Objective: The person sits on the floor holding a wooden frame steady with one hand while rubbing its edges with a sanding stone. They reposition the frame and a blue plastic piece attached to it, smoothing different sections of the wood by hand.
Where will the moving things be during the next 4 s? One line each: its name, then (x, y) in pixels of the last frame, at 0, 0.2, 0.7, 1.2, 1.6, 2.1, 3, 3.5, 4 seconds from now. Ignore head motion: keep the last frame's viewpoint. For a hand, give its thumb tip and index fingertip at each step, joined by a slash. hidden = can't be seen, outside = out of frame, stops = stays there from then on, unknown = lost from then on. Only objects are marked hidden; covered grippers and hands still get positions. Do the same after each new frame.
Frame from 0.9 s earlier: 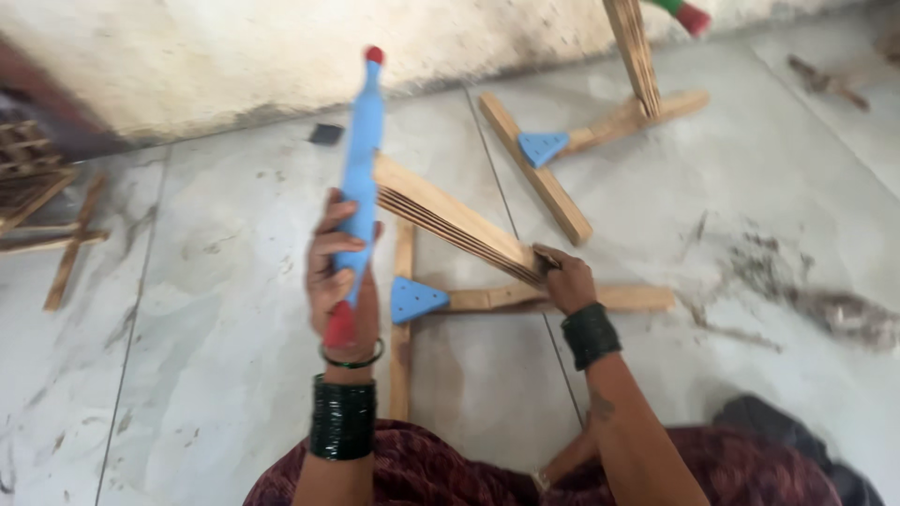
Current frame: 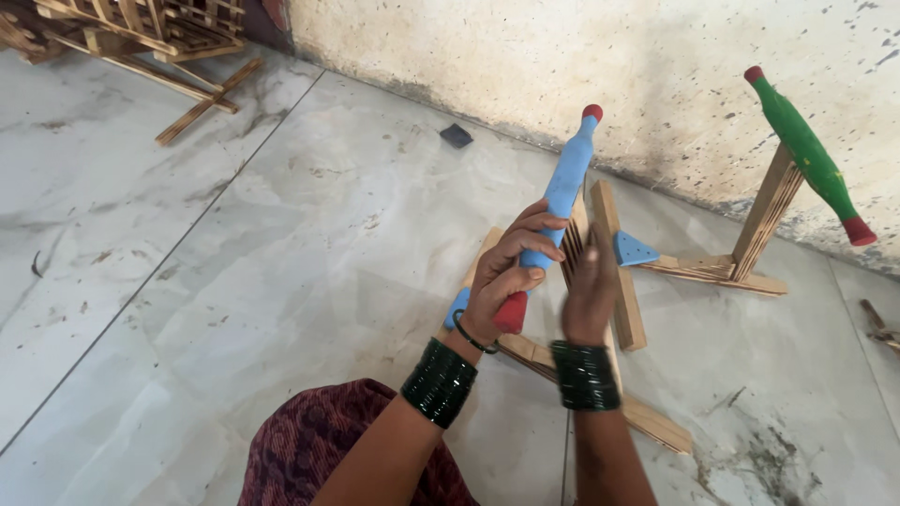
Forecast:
wooden frame with blue handle: (574, 256) (579, 260) (577, 245) (584, 272) (574, 238) (576, 261) (555, 296) (568, 297) (568, 276)
small dark sanding stone: (578, 305) (575, 292) (582, 265) (609, 353) (578, 259) (593, 281) (579, 326) (598, 337) (591, 326)
left hand: (533, 279)/(555, 263) (536, 281)/(557, 263) (534, 278)/(557, 262) (537, 279)/(558, 265) (530, 279)/(553, 265) (531, 278)/(551, 262) (500, 343)/(519, 331) (456, 342)/(469, 334) (507, 397)/(504, 353)
right hand: (592, 259)/(594, 237) (549, 294)/(605, 271) (561, 275)/(604, 233) (584, 353)/(611, 328) (554, 265)/(588, 222) (610, 260)/(597, 258) (541, 337)/(568, 303) (557, 343)/(585, 311) (561, 313)/(601, 288)

